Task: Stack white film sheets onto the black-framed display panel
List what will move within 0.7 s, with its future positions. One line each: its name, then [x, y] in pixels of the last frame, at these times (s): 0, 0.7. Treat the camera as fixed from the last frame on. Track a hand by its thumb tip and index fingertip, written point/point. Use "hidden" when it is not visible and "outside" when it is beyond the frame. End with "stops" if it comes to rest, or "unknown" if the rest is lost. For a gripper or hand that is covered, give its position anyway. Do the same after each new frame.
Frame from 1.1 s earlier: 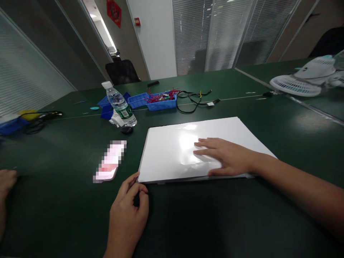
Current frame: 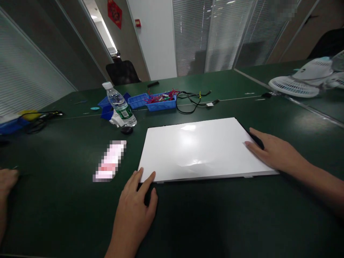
black-framed display panel: [199, 151] [213, 146]
glossy white film sheet: [198, 150] [213, 144]
right hand: [246, 141]/[251, 129] [279, 129]/[270, 118]

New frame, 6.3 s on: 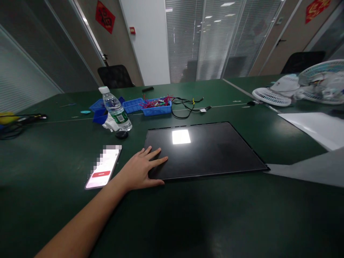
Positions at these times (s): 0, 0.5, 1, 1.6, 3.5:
translucent white film sheet: hidden hidden [205, 115] [196, 151] [202, 148]

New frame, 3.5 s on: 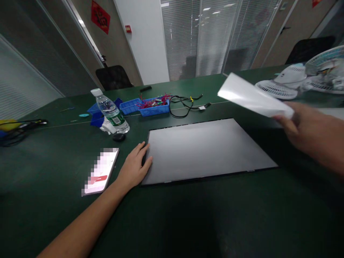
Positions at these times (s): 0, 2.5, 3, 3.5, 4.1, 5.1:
matte white film sheet: hidden hidden [261, 121] [202, 146] [200, 148] [200, 149]
left hand: [152, 158]/[150, 145] [151, 158]/[150, 149] [149, 155]/[150, 150] [138, 150]/[145, 147] [148, 158]/[147, 147] [149, 158]/[148, 149]

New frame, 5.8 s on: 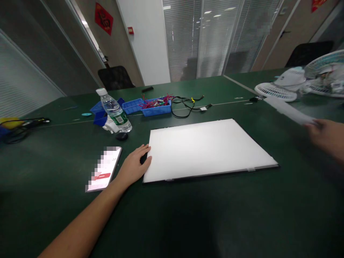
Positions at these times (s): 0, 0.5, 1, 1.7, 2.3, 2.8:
matte white film sheet: hidden [221, 136] [204, 147] [203, 149] stops

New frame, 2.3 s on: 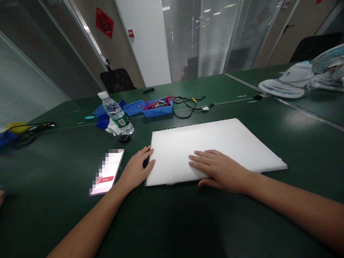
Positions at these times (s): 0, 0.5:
right hand: [199, 185]/[189, 165] [247, 132]/[249, 128]

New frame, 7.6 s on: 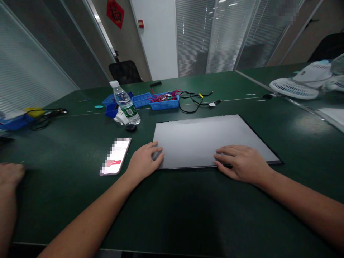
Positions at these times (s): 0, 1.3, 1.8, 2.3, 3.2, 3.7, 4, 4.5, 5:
matte white film sheet: [334, 118] [334, 118] hidden hidden [219, 137] [219, 137] [215, 137] [202, 138] [203, 140]
left hand: [163, 154]/[162, 149] [161, 152]/[159, 143] [161, 150]/[152, 137] [158, 148]/[152, 138] stops
right hand: [219, 162]/[216, 158] [287, 124]/[293, 118] unknown

